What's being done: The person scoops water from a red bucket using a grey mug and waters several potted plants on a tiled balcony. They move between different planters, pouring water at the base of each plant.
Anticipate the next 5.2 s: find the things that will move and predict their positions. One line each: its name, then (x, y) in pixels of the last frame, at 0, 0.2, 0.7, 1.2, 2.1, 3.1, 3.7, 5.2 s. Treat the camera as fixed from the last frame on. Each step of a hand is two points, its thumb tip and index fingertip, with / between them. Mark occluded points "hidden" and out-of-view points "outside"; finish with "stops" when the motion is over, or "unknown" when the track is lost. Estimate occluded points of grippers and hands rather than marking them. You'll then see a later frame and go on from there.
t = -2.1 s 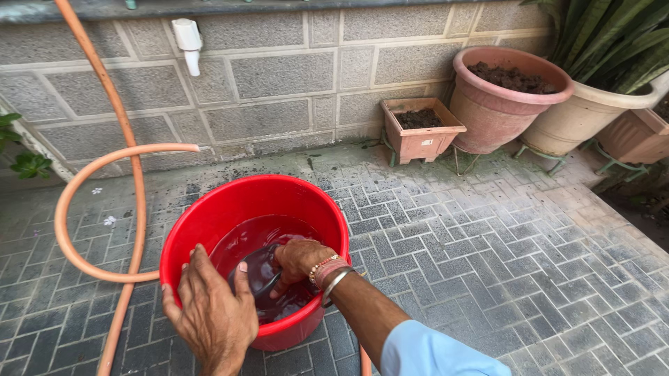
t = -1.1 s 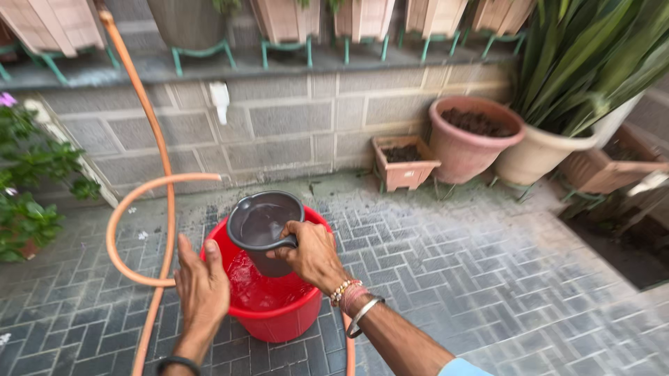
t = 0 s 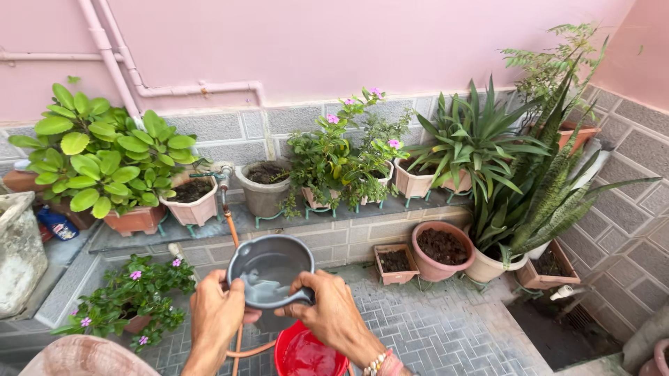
grey plastic mug: (271, 274) (267, 256) (263, 202) (251, 154) (275, 137) (292, 152) (286, 156) (276, 152)
left hand: (237, 279)/(240, 279) (235, 265)/(237, 266) (234, 213)/(236, 213) (228, 161)/(230, 162) (247, 134)/(252, 139) (261, 136)/(263, 137) (258, 138)/(263, 142) (254, 139)/(260, 143)
right hand: (283, 313)/(296, 294) (282, 294)/(293, 261) (287, 220)/(306, 214) (267, 147)/(270, 166) (289, 137)/(288, 144) (303, 151)/(303, 158) (297, 154)/(298, 162) (286, 148)/(288, 156)

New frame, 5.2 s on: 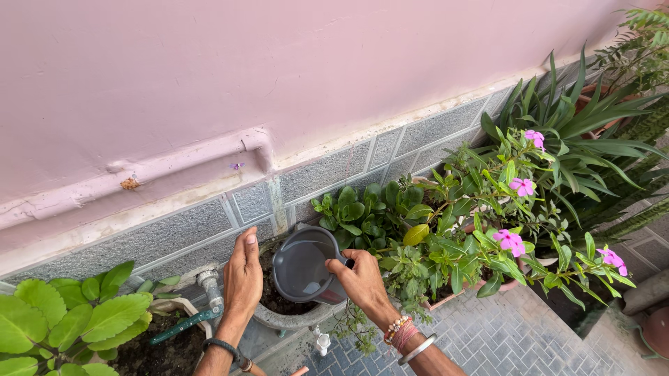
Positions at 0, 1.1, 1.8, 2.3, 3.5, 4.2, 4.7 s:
grey plastic mug: (308, 266) (337, 263) (312, 252) (289, 254) (346, 269) (322, 254) (292, 255)
left hand: (251, 239)/(256, 229) (271, 239)/(275, 229) (249, 244)/(254, 233) (231, 250)/(236, 238) (282, 241)/(285, 231) (256, 244)/(259, 233) (235, 249)/(239, 238)
right hand: (330, 262)/(331, 268) (355, 260)/(356, 268) (329, 247)/(334, 253) (305, 247)/(318, 252) (361, 261)/(377, 257) (336, 246)/(345, 255) (306, 250)/(325, 244)

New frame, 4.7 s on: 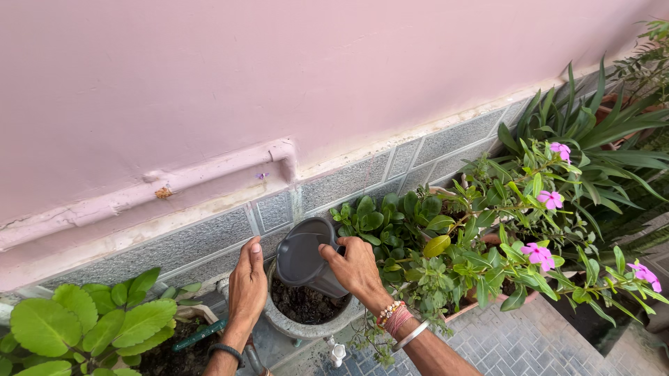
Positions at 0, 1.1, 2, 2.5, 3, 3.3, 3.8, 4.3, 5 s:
grey plastic mug: (310, 256) (315, 276) (346, 272) (390, 250) (468, 251) (498, 260) (489, 244) (478, 227) (466, 226)
left hand: (256, 249)/(260, 239) (257, 251)/(259, 239) (278, 247)/(280, 233) (322, 230)/(323, 214) (381, 245)/(371, 221) (413, 241)/(399, 222) (410, 207)/(403, 194) (405, 194)/(397, 178) (397, 194)/(388, 179)
right hand: (325, 251)/(342, 246) (328, 266)/(341, 272) (362, 264)/(368, 273) (420, 240)/(413, 248) (499, 237)/(491, 245) (528, 246)/(518, 256) (518, 233)/(511, 251) (505, 213)/(503, 233) (490, 211)/(491, 230)

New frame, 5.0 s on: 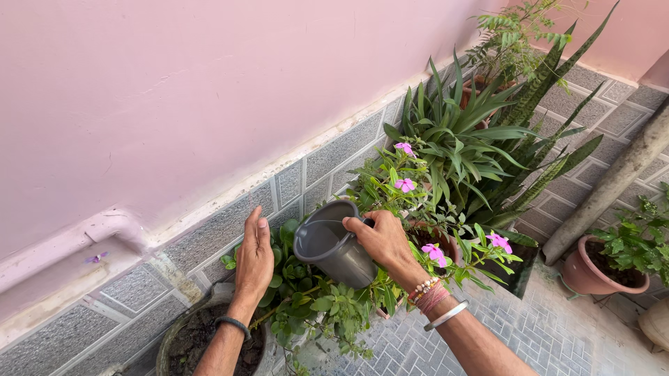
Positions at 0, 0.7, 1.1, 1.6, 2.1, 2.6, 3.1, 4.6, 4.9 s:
right hand: (348, 222)/(357, 238) (341, 219)/(353, 239) (338, 218)/(349, 235) (336, 216)/(345, 237) (334, 216)/(347, 238) (332, 211)/(352, 239) (331, 212)/(346, 238) (325, 208)/(347, 236) (326, 209)/(349, 236)

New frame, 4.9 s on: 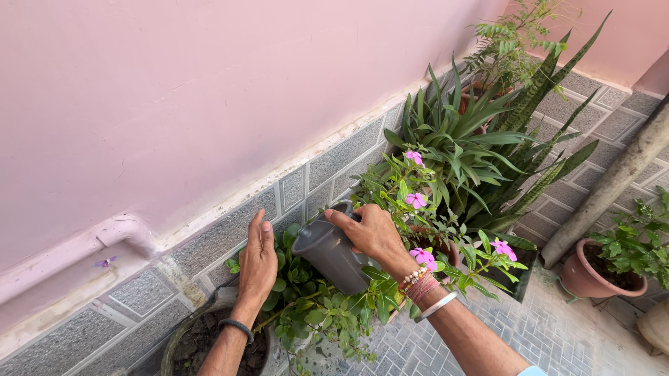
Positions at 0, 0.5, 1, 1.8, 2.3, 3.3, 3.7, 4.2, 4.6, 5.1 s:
grey plastic mug: (330, 247) (333, 247) (335, 249) (336, 247) (327, 239) (302, 313) outside outside hidden outside
left hand: (266, 228)/(262, 212) (268, 228)/(264, 212) (270, 228)/(265, 211) (269, 227)/(264, 211) (261, 223)/(257, 204) (210, 269)/(171, 231) outside outside unknown
right hand: (328, 214)/(351, 241) (331, 214)/(354, 242) (332, 213)/(356, 242) (334, 212)/(356, 243) (341, 210)/(354, 240) (339, 290)/(345, 314) outside outside unknown

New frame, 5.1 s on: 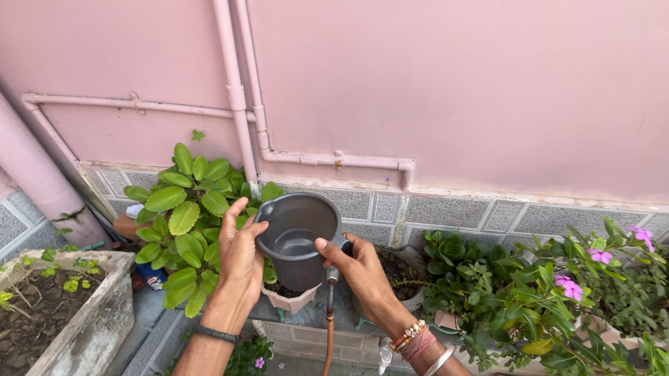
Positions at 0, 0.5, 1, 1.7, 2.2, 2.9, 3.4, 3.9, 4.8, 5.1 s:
grey plastic mug: (298, 238) (311, 236) (311, 243) (303, 238) (300, 240) (298, 238) (298, 240) (297, 240) (289, 246) (298, 245)
left hand: (263, 227)/(246, 199) (276, 226)/(284, 227) (284, 235)/(286, 240) (276, 222)/(278, 228) (275, 220)/(277, 227) (272, 220)/(274, 228) stops
right hand: (321, 243)/(322, 251) (320, 238)/(329, 247) (314, 244)/(326, 253) (303, 240)/(318, 243) (300, 241)/(314, 246) (295, 239)/(310, 239) (294, 243)/(308, 245) (292, 242)/(307, 243) (285, 248)/(301, 248) (296, 243)/(312, 252)

